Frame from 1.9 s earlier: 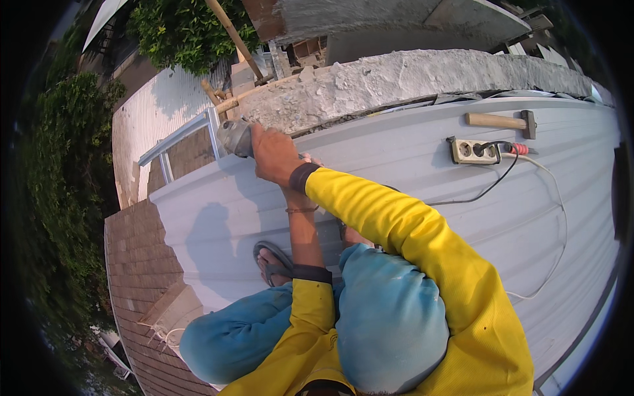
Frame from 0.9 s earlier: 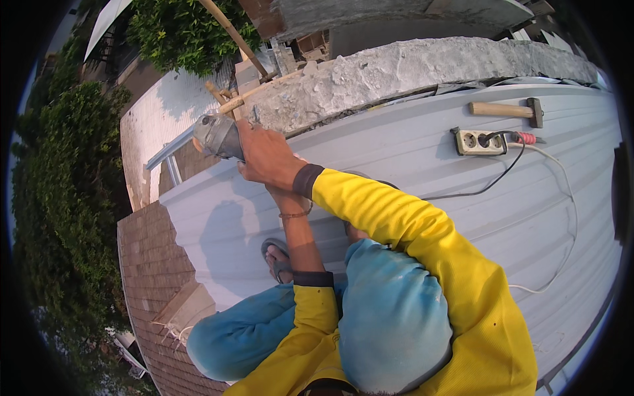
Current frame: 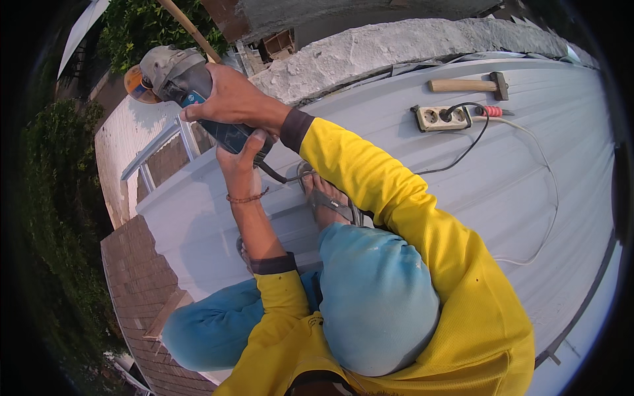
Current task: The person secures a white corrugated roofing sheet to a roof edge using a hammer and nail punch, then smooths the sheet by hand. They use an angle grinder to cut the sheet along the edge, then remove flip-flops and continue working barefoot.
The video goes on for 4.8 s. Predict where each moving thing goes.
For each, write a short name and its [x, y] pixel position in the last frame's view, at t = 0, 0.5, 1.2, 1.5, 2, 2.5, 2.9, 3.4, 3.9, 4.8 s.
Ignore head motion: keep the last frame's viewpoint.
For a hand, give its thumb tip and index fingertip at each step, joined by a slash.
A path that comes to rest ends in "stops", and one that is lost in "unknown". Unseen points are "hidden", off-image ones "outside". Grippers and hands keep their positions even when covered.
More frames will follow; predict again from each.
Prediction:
angle grinder: [201, 99] [341, 54] [374, 55] [385, 70] [366, 78] [483, 115] [501, 179] [483, 181] [482, 183] [491, 186]
left hand: [261, 133]/[246, 114] [365, 124]/[328, 115] [383, 123]/[344, 105] [393, 133]/[355, 123] [391, 149]/[364, 117] [415, 170]/[413, 128] [374, 128]/[369, 110] [422, 121]/[419, 108] [420, 128]/[417, 106] [432, 130]/[428, 104]
right hand: [189, 117]/[201, 85] [302, 83]/[323, 68] [333, 75]/[333, 64] [343, 92]/[348, 88] [350, 103]/[355, 89] [473, 121]/[478, 113] [498, 168]/[499, 173] [482, 171]/[488, 181] [480, 172]/[484, 184] [470, 136]/[478, 124]

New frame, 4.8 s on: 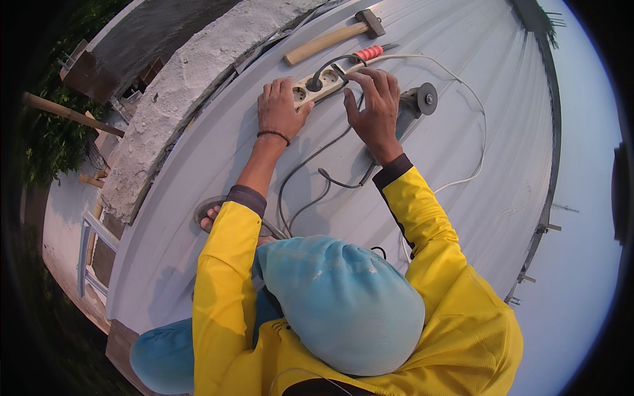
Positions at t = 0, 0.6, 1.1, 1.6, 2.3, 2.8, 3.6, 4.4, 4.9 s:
left hand: [308, 104]/[292, 80] [307, 102]/[302, 89] [311, 93]/[305, 84] [316, 90]/[309, 85] [295, 128]/[272, 112] [269, 133]/[264, 124] [281, 126]/[261, 118] [259, 134]/[254, 146] [168, 122]/[158, 119]
right hand: [350, 93]/[353, 77] [325, 95]/[318, 84] [330, 87]/[322, 76] [331, 89]/[324, 71] [182, 127]/[169, 125] [121, 183]/[112, 192] [145, 154]/[132, 157] [243, 101]/[246, 93] [310, 109]/[327, 116]

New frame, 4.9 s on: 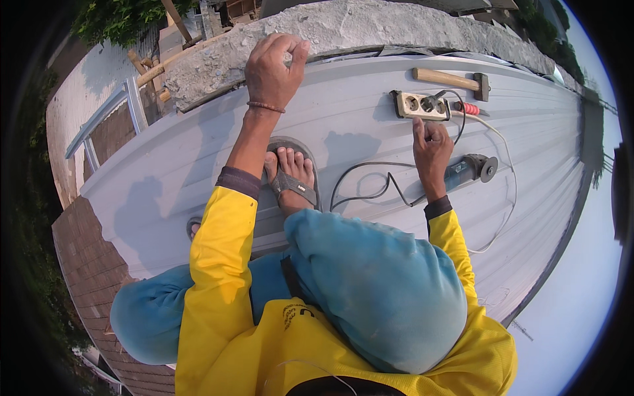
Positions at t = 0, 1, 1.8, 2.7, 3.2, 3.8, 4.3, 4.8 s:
dark grey flip-flop: [195, 230] [195, 230] [182, 269] [132, 280] [174, 247] [195, 226] [195, 224] [179, 251]
dark grey flip-flop: [292, 177] [292, 177] [292, 177] [292, 177] [299, 166] [304, 174] [218, 195] [297, 137]
left hand: [308, 47]/[298, 37] [162, 248]/[157, 241] [174, 280]/[172, 289] [143, 268]/[141, 267] [183, 242]/[181, 240] [203, 227]/[196, 226] [198, 226]/[182, 225] [190, 245]/[183, 247]
right hand: [415, 123]/[425, 137] [294, 133]/[286, 119] [195, 150]/[189, 146] [306, 136]/[319, 134] [326, 164]/[326, 160] [314, 154]/[323, 148] [237, 176]/[246, 157] [373, 116]/[345, 97]

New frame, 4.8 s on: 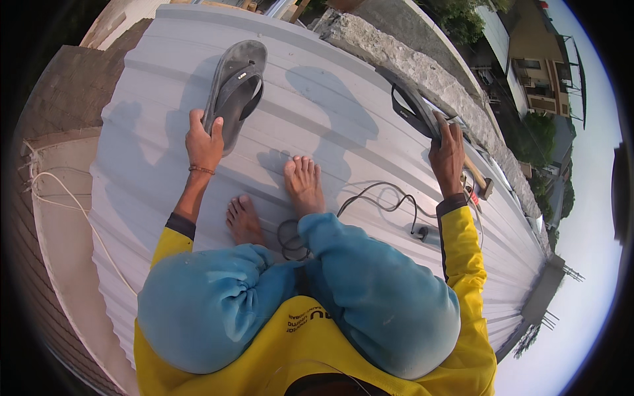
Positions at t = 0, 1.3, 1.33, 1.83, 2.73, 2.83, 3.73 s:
dark grey flip-flop: [236, 95] [203, 111] [204, 112] [215, 114] [220, 112] [223, 110] [218, 129]
dark grey flip-flop: [413, 105] [421, 110] [402, 114] [416, 124] [406, 134] [409, 134] [344, 137]
left hand: [220, 118]/[206, 115] [203, 134]/[193, 140] [203, 135]/[193, 140] [209, 141]/[199, 146] [212, 142]/[203, 145] [214, 140]/[205, 143] [210, 155]/[203, 157]
right hand: [438, 141]/[437, 115] [397, 147]/[414, 145] [388, 153]/[404, 148] [408, 156]/[423, 157] [412, 154]/[429, 150] [407, 154]/[424, 151] [342, 171]/[352, 169]

